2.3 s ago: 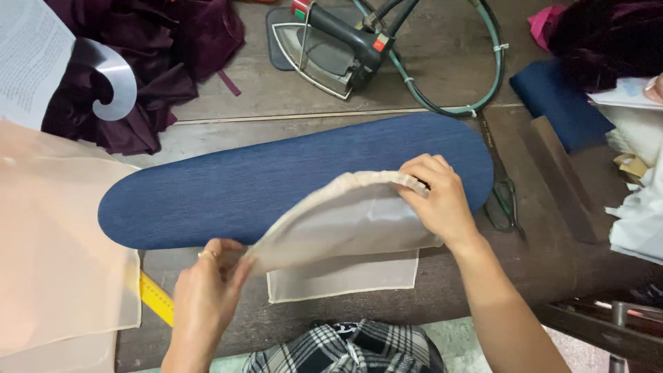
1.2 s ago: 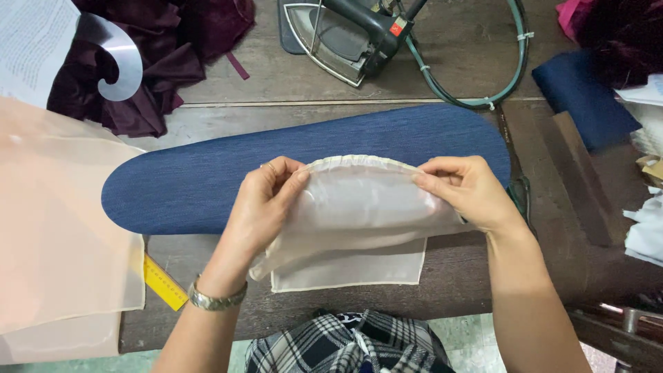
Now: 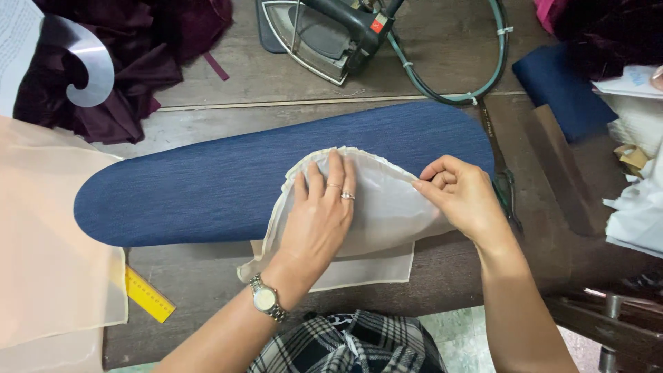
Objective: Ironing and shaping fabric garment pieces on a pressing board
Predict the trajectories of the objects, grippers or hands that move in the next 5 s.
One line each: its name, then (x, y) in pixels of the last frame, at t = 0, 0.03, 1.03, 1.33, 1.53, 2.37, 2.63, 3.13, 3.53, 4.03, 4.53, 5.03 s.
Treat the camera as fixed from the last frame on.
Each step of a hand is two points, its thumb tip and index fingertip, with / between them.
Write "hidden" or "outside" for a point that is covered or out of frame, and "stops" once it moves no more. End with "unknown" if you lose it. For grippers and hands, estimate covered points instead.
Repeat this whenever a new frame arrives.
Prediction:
sheer cream fabric piece: (354, 212) (355, 212) (346, 201) (345, 207) (347, 208) (350, 216) (345, 214) (341, 224) (344, 227) (345, 232) (349, 238) (348, 241)
steam iron with red knob: (326, 33) (326, 33) (321, 22) (336, 33) (391, 25) (479, 246) (456, 212) (417, 181) (373, 167) (372, 167) (342, 176) (332, 190)
teal and black iron hose: (458, 97) (458, 97) (458, 97) (480, 28) (483, 50) (490, 119) (484, 116) (463, 110) (406, 90) (400, 87) (389, 82) (392, 83)
left hand: (341, 195)/(344, 166) (341, 195)/(349, 163) (366, 209)/(380, 156) (365, 205)/(385, 159) (363, 197)/(388, 161) (358, 193)/(387, 165) (347, 207)/(365, 164) (311, 212)/(309, 178) (282, 213)/(280, 190) (285, 210)/(274, 214) (279, 230)/(264, 229) (264, 261)/(251, 258)
right hand: (420, 187)/(422, 181) (421, 187)/(423, 180) (289, 1)/(307, 12) (304, 1)/(329, 11) outside/(403, 13) (476, 263)/(484, 235) (452, 228)/(468, 207) (418, 191)/(439, 173) (372, 179)/(396, 155) (376, 177)/(385, 152) (338, 193)/(357, 162) (329, 221)/(336, 180)

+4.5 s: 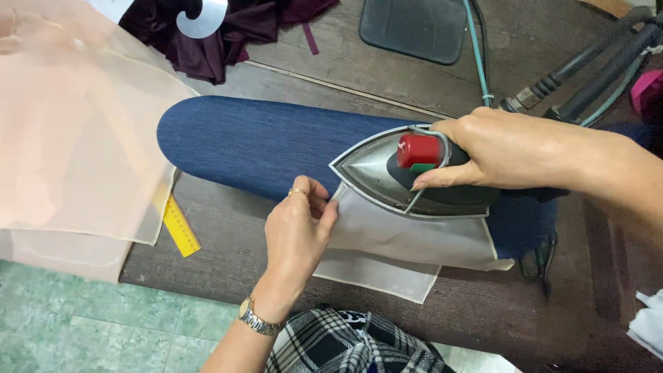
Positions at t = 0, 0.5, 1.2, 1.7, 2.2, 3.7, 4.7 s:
sheer cream fabric piece: (399, 236) (394, 239) (404, 221) (402, 232) (398, 219) (399, 221) (392, 195)
steam iron with red knob: (425, 174) (409, 185) (443, 37) (406, 31) (413, 38) stops
teal and black iron hose: (487, 102) (489, 104) (525, 129) (579, 82) (533, 139) stops
left hand: (334, 206)/(320, 201) (310, 230)/(295, 224) (332, 233)/(322, 226) (314, 267)/(290, 225) (294, 257)/(288, 251) (337, 129)/(334, 123) (352, 129)/(340, 131)
right hand: (416, 188)/(439, 166) (400, 212)/(413, 177) (412, 2)/(450, 13) outside/(409, 16) (418, 167)/(429, 151) (514, 215)/(522, 221) (397, 10)/(415, 22)

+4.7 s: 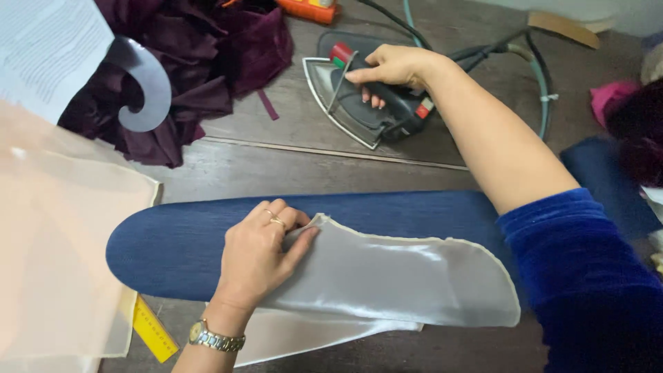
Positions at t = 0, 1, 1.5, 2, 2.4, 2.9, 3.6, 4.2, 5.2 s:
sheer cream fabric piece: (368, 285) (341, 292) (345, 293) (331, 293) (321, 301) (321, 301) (362, 296) (366, 289) (361, 283)
steam iron with red knob: (365, 98) (457, 322) (469, 297) (447, 285) (396, 275) (395, 281) (561, 289) (574, 229) (364, 78)
teal and black iron hose: (542, 124) (528, 210) (521, 208) (514, 205) (500, 207) (513, 214) (524, 204) (480, 175) (538, 110)
left hand: (314, 227)/(301, 230) (312, 230)/(298, 231) (310, 232)/(298, 235) (303, 230)/(300, 225) (261, 216)/(266, 209) (286, 225)/(277, 216) (304, 229)/(291, 231) (302, 223)/(293, 227) (294, 212)/(286, 215)
right hand: (347, 76)/(367, 84) outside/(485, 311) (472, 336)/(505, 299) (449, 320)/(481, 282) (377, 298)/(427, 271) (380, 307)/(424, 279) (571, 259)/(612, 301) (586, 184)/(623, 222) (338, 53)/(369, 63)

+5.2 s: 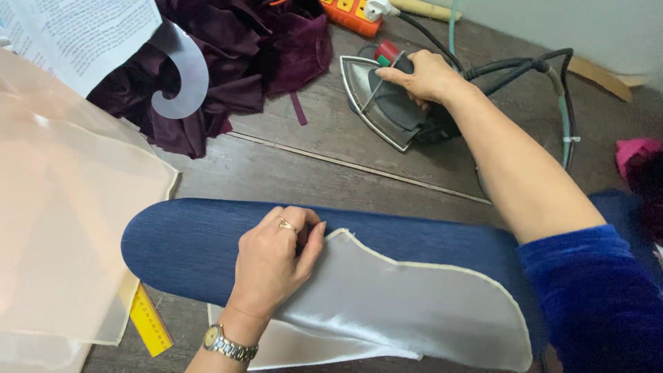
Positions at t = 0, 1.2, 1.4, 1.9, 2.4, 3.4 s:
sheer cream fabric piece: (378, 309) (381, 325) (382, 319) (386, 303) (400, 303) (400, 320)
teal and black iron hose: (567, 155) (511, 208) (511, 208) (511, 208) (519, 185) (578, 151)
left hand: (320, 226)/(312, 227) (338, 249)/(315, 243) (340, 247)/(316, 243) (323, 231)/(305, 240) (325, 228)/(309, 238) (338, 235)/(317, 239)
right hand: (380, 71)/(408, 85) (573, 318)/(545, 319) (557, 251)/(551, 254) (506, 180)/(500, 178) (490, 185)/(497, 172) (431, 84)/(419, 53)

